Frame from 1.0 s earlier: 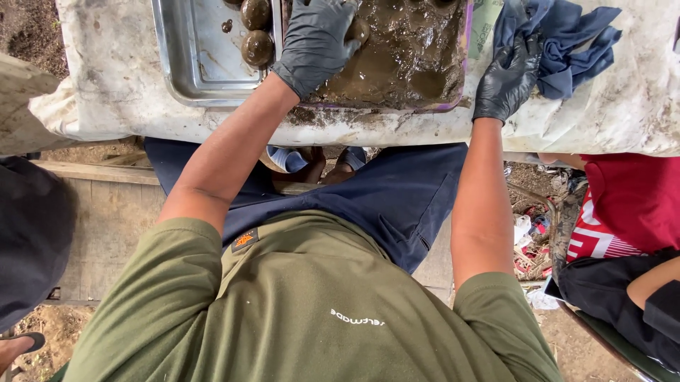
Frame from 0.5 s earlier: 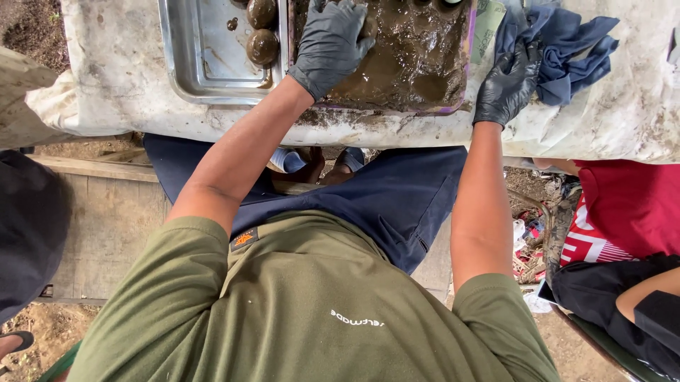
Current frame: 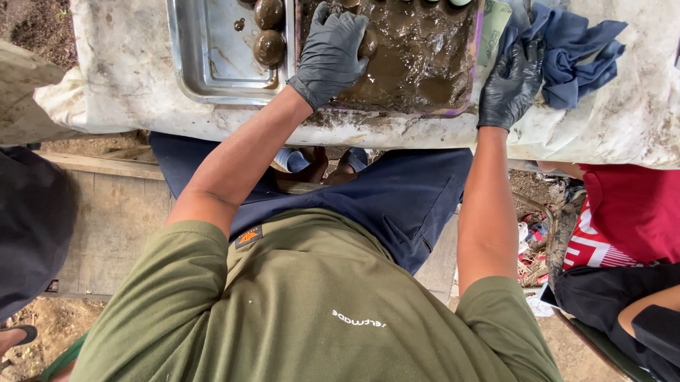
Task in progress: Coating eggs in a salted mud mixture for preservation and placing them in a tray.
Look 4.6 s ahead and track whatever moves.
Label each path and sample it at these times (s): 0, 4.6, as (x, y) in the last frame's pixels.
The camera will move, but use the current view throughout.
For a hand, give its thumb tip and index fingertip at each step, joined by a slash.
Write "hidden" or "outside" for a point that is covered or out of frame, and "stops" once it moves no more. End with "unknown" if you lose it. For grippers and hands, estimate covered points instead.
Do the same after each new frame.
mud-coated egg: (365, 44) (233, 4)
left hand: (368, 47)/(362, 39) outside/(368, 5)
right hand: (507, 53)/(516, 43) (491, 58)/(525, 59)

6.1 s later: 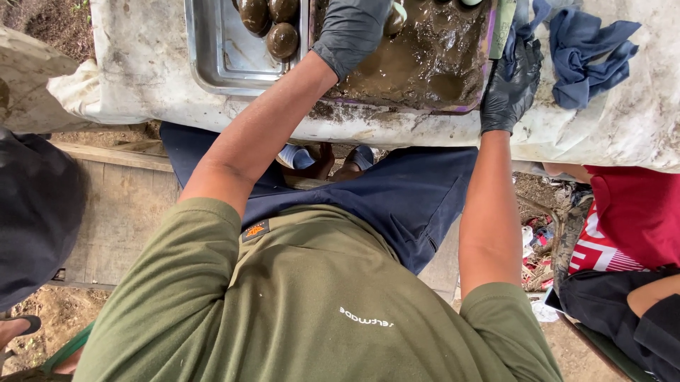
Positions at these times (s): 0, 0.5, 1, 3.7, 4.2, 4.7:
duck egg: (394, 19) (389, 57) (395, 40) hidden hidden (389, 73)
left hand: (388, 14)/(387, 20) (386, 58)/(376, 54) (406, 23)/(400, 27) unknown
right hand: (524, 75)/(527, 47) (537, 75)/(524, 47) (510, 69)/(531, 60) (496, 76)/(522, 64) (502, 75)/(516, 60) (523, 85)/(521, 64)

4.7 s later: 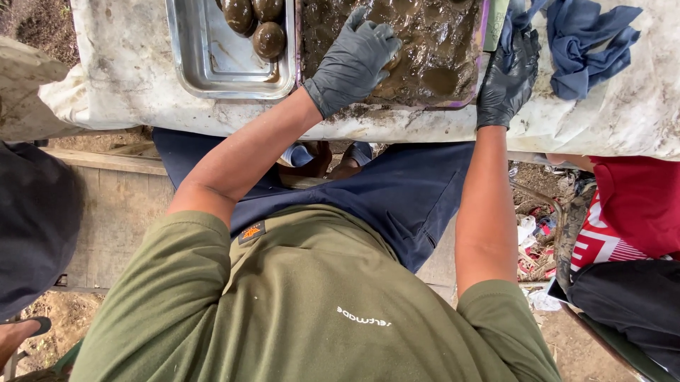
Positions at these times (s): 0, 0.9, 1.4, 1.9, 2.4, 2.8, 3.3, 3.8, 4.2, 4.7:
duck egg: (389, 56) (393, 44) (390, 38) (405, 47) (398, 57) (411, 43) (420, 45) (367, 20) (359, 38) (368, 66)
left hand: (390, 69)/(392, 46) (384, 32)/(382, 52) (392, 38)/(389, 34) (401, 35)/(405, 38) (397, 64)/(390, 42) (426, 39)/(414, 38) (422, 27)/(409, 29) (354, 22)/(360, 6) (361, 52)/(354, 33) (372, 73)/(376, 50)
right hand: (528, 65)/(525, 43) (532, 71)/(522, 43) (535, 62)/(524, 44) (537, 66)/(520, 39) (534, 66)/(524, 43) (498, 72)/(529, 65) (538, 70)/(526, 48) (509, 98)/(533, 62) (530, 75)/(532, 54) (527, 63)/(521, 43)

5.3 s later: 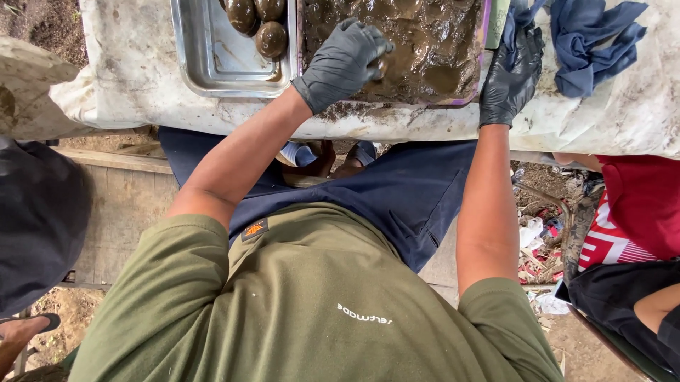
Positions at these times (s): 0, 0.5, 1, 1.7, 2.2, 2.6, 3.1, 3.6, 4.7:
duck egg: (376, 66) (373, 35) (381, 18) (381, 16) (384, 9) (389, 4) (378, 33) (373, 21) (385, 36)
left hand: (378, 61)/(390, 42) (367, 48)/(370, 18) outside/(377, 9) (388, 3)/(383, 6) (388, 20)/(381, 7) (400, 21)/(391, 4) (357, 23)/(374, 18) (376, 37)/(365, 25) (387, 41)/(378, 27)
right hand: (524, 80)/(533, 45) (513, 70)/(532, 47) (528, 62)/(525, 40) (539, 65)/(528, 45) (499, 61)/(533, 58) (522, 58)/(529, 38) (537, 60)/(527, 42) (513, 57)/(534, 46) (537, 62)/(523, 36)

